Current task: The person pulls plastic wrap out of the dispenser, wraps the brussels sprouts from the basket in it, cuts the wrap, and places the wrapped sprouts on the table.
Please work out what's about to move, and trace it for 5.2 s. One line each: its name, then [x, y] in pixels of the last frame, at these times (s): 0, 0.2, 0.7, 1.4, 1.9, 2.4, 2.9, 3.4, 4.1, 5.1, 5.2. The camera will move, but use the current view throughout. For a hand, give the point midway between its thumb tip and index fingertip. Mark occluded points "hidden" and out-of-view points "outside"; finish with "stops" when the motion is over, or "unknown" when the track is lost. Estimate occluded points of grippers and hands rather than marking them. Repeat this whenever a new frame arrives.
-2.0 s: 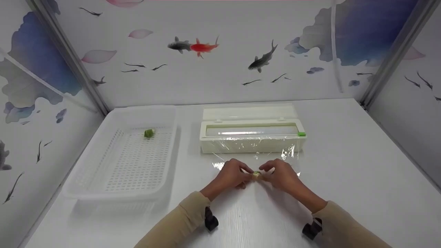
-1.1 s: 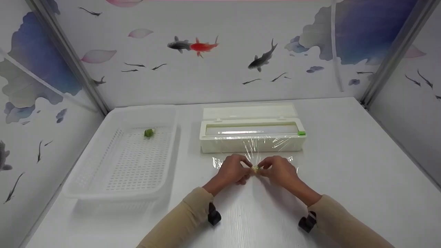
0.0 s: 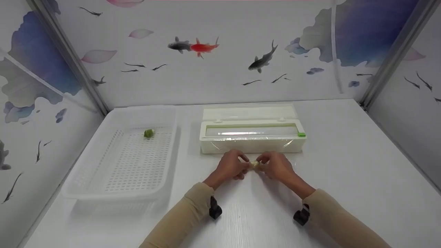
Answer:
pale green brussels sprout: [255, 166] [255, 165] [255, 162] [255, 159] stops
left hand: [254, 165] [254, 164] [255, 163] [253, 160] [253, 158] [254, 154] [261, 138] [283, 130] [304, 133] [300, 135] [299, 135]
right hand: [260, 165] [261, 164] [260, 162] [260, 160] [260, 159] [263, 152] [293, 132] [300, 132] stops

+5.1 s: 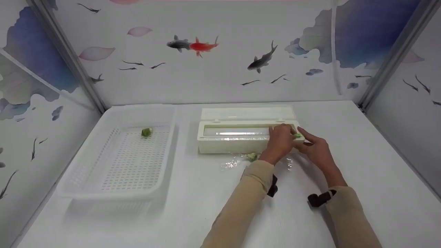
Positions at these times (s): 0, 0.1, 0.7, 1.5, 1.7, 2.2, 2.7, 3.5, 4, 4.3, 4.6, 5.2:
green slide cutter: [297, 136] [296, 136] [292, 136] [285, 135] [280, 135] [259, 135] [238, 135] [212, 136] [207, 136] [202, 136] [202, 136] hidden
left hand: [298, 136] [297, 136] [291, 136] [287, 135] [282, 135] [261, 135] [240, 136] [216, 135] [209, 135] [204, 135] [204, 134] [215, 139]

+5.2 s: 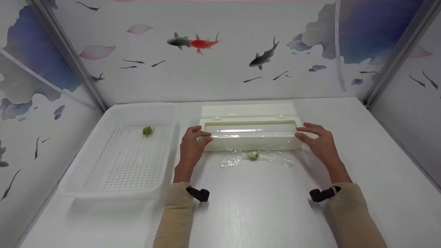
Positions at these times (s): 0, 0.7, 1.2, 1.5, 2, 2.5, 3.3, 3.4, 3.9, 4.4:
left hand: [215, 137] [217, 142] [217, 151] [217, 156] [216, 166] [215, 169] [229, 153] [234, 152] [251, 151] [257, 157]
right hand: [299, 132] [298, 136] [301, 141] [299, 151] [300, 162] [298, 167] [290, 147] [285, 147] [268, 151] [263, 156]

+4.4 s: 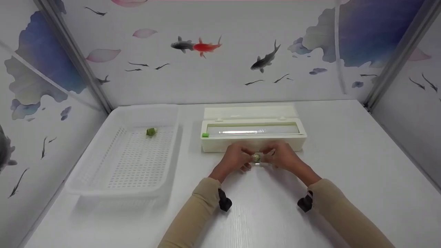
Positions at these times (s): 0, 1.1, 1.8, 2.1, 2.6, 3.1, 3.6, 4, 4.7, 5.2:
pale green brussels sprout: [256, 158] [254, 161] [252, 163] [252, 164] [254, 167] [254, 168] [253, 174] [255, 179] stops
sheet of clear plastic wrap: [257, 160] [255, 162] [253, 164] [253, 165] [254, 168] [255, 168] [254, 175] [255, 179] [252, 171] [254, 169]
left hand: [258, 157] [257, 162] [255, 165] [255, 165] [256, 178] [257, 169] [257, 170] [257, 175] [256, 175] [256, 180]
right hand: [264, 157] [260, 161] [259, 164] [257, 166] [258, 168] [259, 171] [259, 175] [261, 186] [257, 179] [258, 179]

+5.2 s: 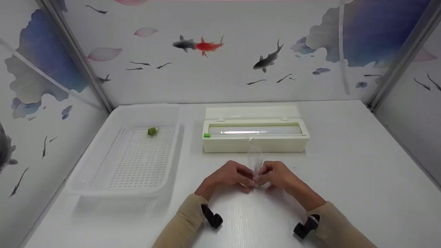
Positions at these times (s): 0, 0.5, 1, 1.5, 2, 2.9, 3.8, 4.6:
sheet of clear plastic wrap: [256, 170] [256, 172] [256, 172] [257, 171] [260, 174] [258, 178] [256, 179] [255, 176]

